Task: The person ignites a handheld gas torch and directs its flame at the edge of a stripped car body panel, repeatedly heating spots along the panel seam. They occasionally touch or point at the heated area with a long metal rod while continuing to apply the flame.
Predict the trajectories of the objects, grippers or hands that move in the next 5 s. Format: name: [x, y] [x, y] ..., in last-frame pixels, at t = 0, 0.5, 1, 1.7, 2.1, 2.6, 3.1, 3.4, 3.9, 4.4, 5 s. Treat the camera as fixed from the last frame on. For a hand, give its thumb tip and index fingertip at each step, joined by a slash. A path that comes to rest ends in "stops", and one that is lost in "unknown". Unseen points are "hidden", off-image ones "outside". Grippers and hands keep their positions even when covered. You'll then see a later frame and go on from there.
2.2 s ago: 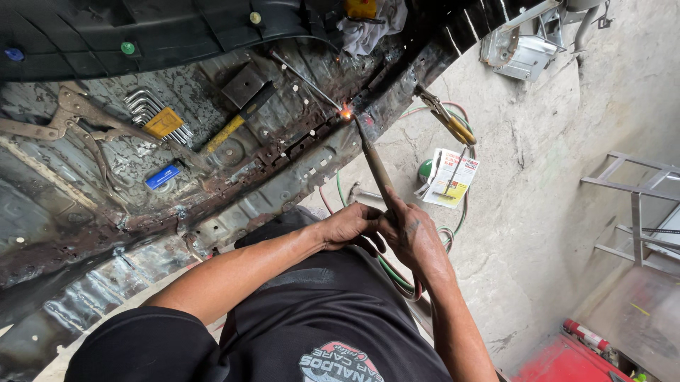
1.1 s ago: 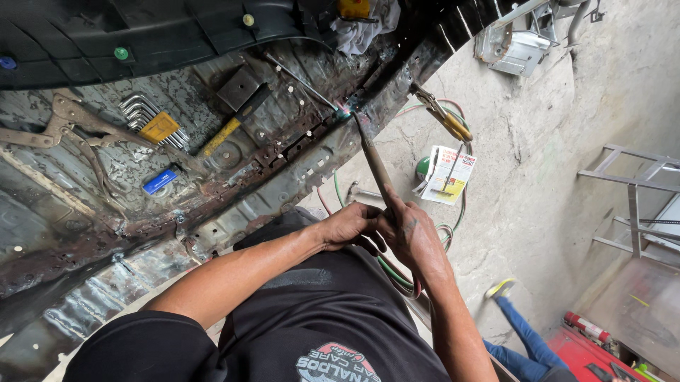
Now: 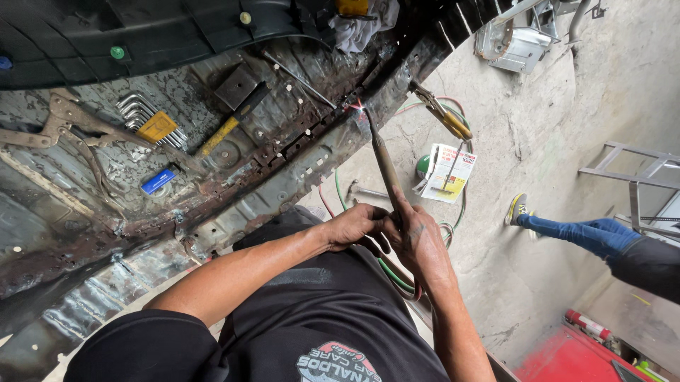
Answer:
left hand: [392, 222]/[397, 229] [384, 212]/[390, 216] [388, 216]/[393, 224] [387, 228]/[393, 230] [386, 231]/[395, 231] [386, 233]/[394, 235] [386, 231]/[396, 233] [384, 229]/[394, 232] [385, 227]/[394, 230] [386, 226]/[395, 229] [389, 231]/[396, 235]
right hand: [389, 223]/[396, 186] [381, 211]/[388, 173] [384, 218]/[393, 181] [380, 221]/[385, 186] [378, 225]/[385, 187] [381, 227]/[390, 191] [383, 227]/[392, 191] [382, 226]/[391, 190] [382, 224]/[390, 189] [382, 223]/[391, 188] [385, 228]/[397, 193]

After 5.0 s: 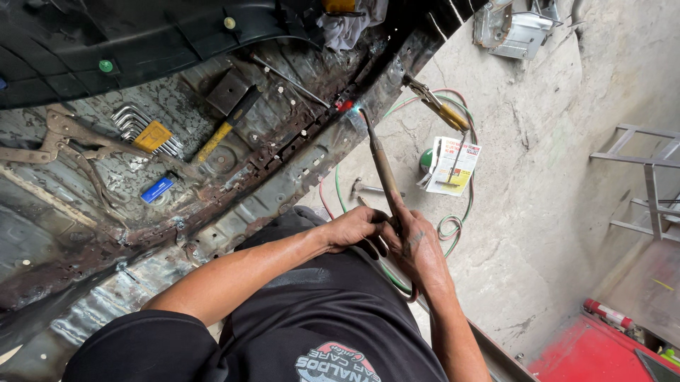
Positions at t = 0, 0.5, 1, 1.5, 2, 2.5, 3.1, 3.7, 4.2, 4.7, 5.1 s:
brass gas torch: [388, 181] [389, 186] [390, 187] [382, 181] [377, 185] [375, 183] [374, 178] [379, 173] [378, 174] [377, 179] [378, 184]
left hand: [389, 228]/[397, 232] [389, 230]/[397, 234] [388, 230]/[397, 233] [381, 227]/[389, 232] [376, 234]/[386, 234] [377, 232]/[387, 233] [380, 228]/[386, 228] [380, 219]/[387, 221] [380, 224]/[386, 224] [378, 228]/[386, 232] [378, 234]/[388, 236]
right hand: [384, 226]/[394, 189] [389, 229]/[397, 193] [388, 231]/[398, 197] [382, 229]/[390, 193] [376, 232]/[383, 197] [374, 231]/[382, 193] [371, 219]/[378, 181] [376, 214]/[383, 177] [375, 217]/[384, 181] [376, 226]/[384, 190] [378, 235]/[386, 197]

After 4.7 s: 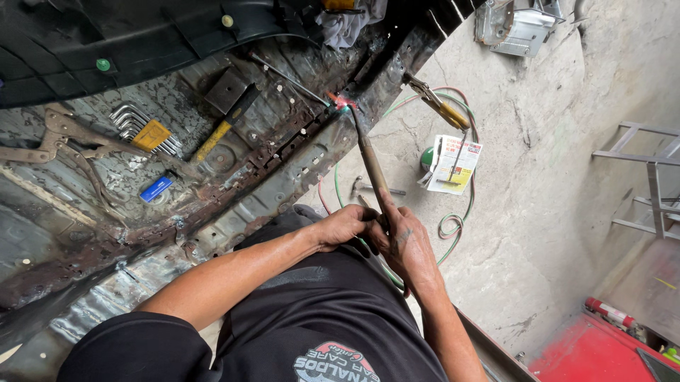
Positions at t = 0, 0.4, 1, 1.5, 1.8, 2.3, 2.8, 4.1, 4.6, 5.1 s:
brass gas torch: [377, 177] [378, 182] [380, 188] [384, 190] [380, 181] [380, 181] [380, 184] [373, 177] [375, 170] [374, 176]
left hand: [378, 227]/[386, 230] [378, 233]/[389, 235] [380, 239]/[391, 239] [380, 240]/[389, 241] [378, 228]/[387, 232] [378, 228]/[386, 231] [378, 231]/[386, 234] [377, 219]/[382, 223] [377, 213]/[383, 217] [378, 223]/[386, 227]
right hand: [376, 225]/[384, 189] [378, 234]/[386, 196] [376, 234]/[387, 199] [382, 238]/[390, 202] [378, 229]/[388, 194] [379, 230]/[388, 197] [382, 233]/[388, 198] [370, 217]/[380, 183] [375, 211]/[381, 175] [378, 221]/[382, 186]

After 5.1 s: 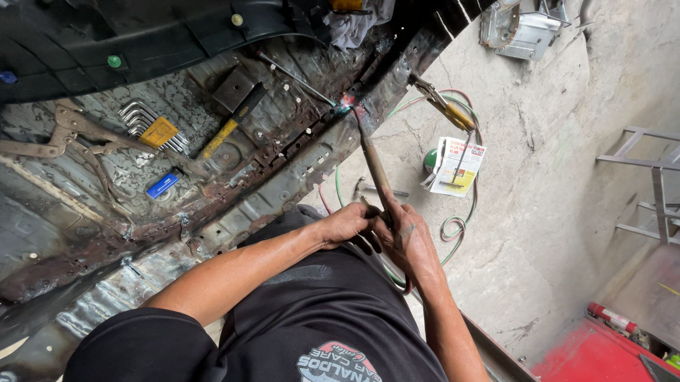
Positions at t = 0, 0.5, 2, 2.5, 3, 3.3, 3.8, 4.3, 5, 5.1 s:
brass gas torch: [379, 177] [384, 175] [381, 179] [380, 180] [384, 186] [375, 179] [373, 178] [372, 184] [361, 188] [365, 185]
left hand: [382, 224]/[389, 228] [384, 223]/[391, 227] [378, 225]/[385, 229] [378, 227]/[386, 231] [381, 232]/[388, 236] [373, 225]/[376, 229] [373, 222]/[378, 226] [363, 229]/[373, 230] [354, 233]/[364, 232] [354, 223]/[362, 226]
right hand: [382, 222]/[387, 187] [384, 222]/[391, 186] [380, 227]/[389, 193] [377, 227]/[386, 194] [380, 232]/[390, 200] [374, 228]/[381, 189] [369, 219]/[377, 184] [366, 223]/[376, 189] [355, 226]/[367, 192] [355, 220]/[370, 188]

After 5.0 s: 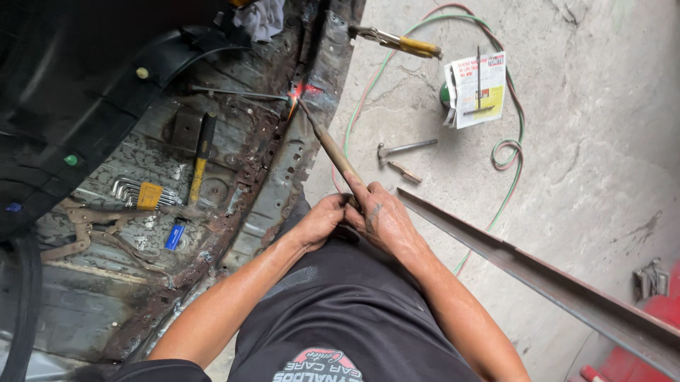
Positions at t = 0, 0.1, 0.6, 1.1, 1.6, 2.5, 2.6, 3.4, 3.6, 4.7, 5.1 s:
brass gas torch: [344, 168] [347, 162] [345, 166] [347, 150] [356, 155] [355, 159] [355, 160] [371, 166] [363, 162] [358, 167] [373, 166]
left hand: [357, 214]/[368, 208] [354, 204]/[365, 203] [356, 210]/[367, 205] [361, 194]/[369, 194] [371, 205]/[383, 201] [368, 207]/[380, 204] [371, 207]/[381, 205] [381, 213]/[392, 212] [375, 210]/[386, 209] [371, 214]/[381, 213] [385, 212]/[395, 212]
right hand: [348, 209]/[349, 170] [347, 203]/[350, 165] [348, 205]/[349, 166] [350, 190]/[351, 153] [363, 205]/[362, 164] [358, 207]/[360, 168] [361, 208]/[363, 170] [373, 211]/[378, 175] [368, 211]/[371, 174] [365, 214]/[366, 178] [376, 211]/[381, 177]

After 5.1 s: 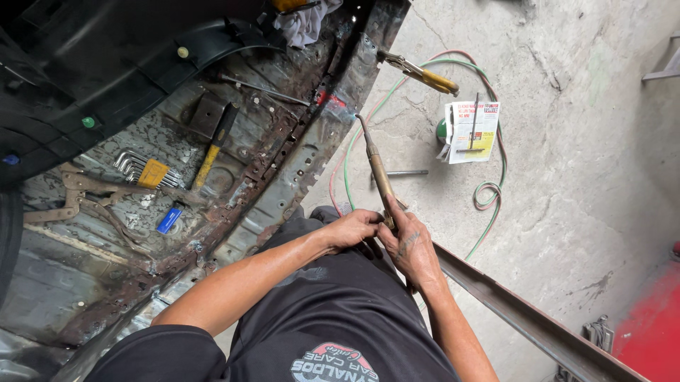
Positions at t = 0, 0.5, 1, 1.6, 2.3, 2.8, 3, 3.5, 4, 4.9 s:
brass gas torch: [381, 183] [384, 184] [378, 180] [367, 171] [361, 159] [360, 158] [362, 164] [363, 158] [368, 163] [360, 167]
left hand: [385, 228]/[393, 230] [387, 230]/[394, 235] [381, 227]/[389, 230] [373, 217]/[381, 220] [368, 201]/[376, 204] [369, 203]/[378, 204] [375, 209]/[383, 209] [372, 202]/[382, 202] [378, 210]/[386, 211] [374, 210]/[381, 213]
right hand: [381, 225]/[390, 194] [384, 227]/[392, 196] [379, 226]/[388, 194] [370, 215]/[374, 181] [361, 201]/[364, 164] [364, 202]/[364, 163] [365, 207]/[368, 171] [366, 200]/[367, 164] [375, 213]/[373, 170] [365, 209]/[364, 173]

